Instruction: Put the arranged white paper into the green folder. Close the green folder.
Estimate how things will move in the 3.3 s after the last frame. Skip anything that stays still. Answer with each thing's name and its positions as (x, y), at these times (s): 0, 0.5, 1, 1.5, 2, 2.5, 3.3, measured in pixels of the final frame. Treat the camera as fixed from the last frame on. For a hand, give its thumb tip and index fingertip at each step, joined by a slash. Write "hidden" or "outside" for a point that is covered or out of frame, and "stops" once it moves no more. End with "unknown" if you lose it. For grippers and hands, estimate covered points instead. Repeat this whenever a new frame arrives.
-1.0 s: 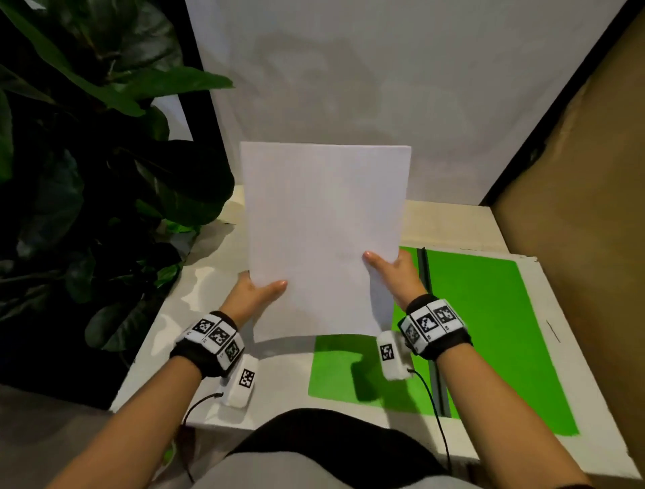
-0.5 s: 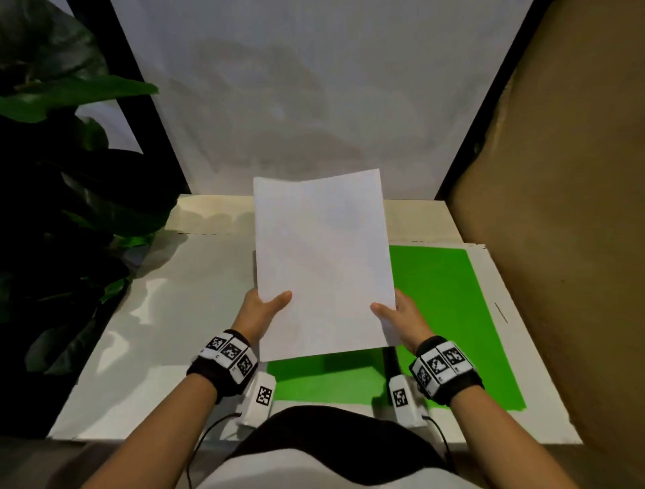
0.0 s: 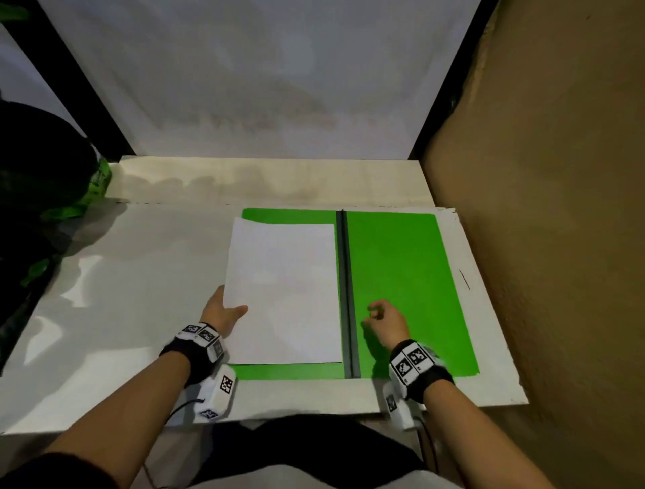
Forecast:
stack of white paper: (283, 291) (295, 281) (291, 283) (291, 283) hidden hidden hidden
green folder: (349, 290) (349, 290) (350, 286) (330, 287) (281, 283) (281, 283) (334, 258)
left hand: (245, 303)/(234, 285) (258, 298)/(237, 277) (255, 301)/(228, 288) (238, 286)/(229, 291) (224, 290)/(234, 295) (224, 313)/(217, 297) (285, 289)/(275, 271)
right hand: (363, 320)/(367, 307) (428, 305)/(465, 305) (439, 300)/(463, 301) (364, 269)/(346, 255) (313, 307)/(316, 296) (326, 307)/(345, 292) (377, 275)/(380, 262)

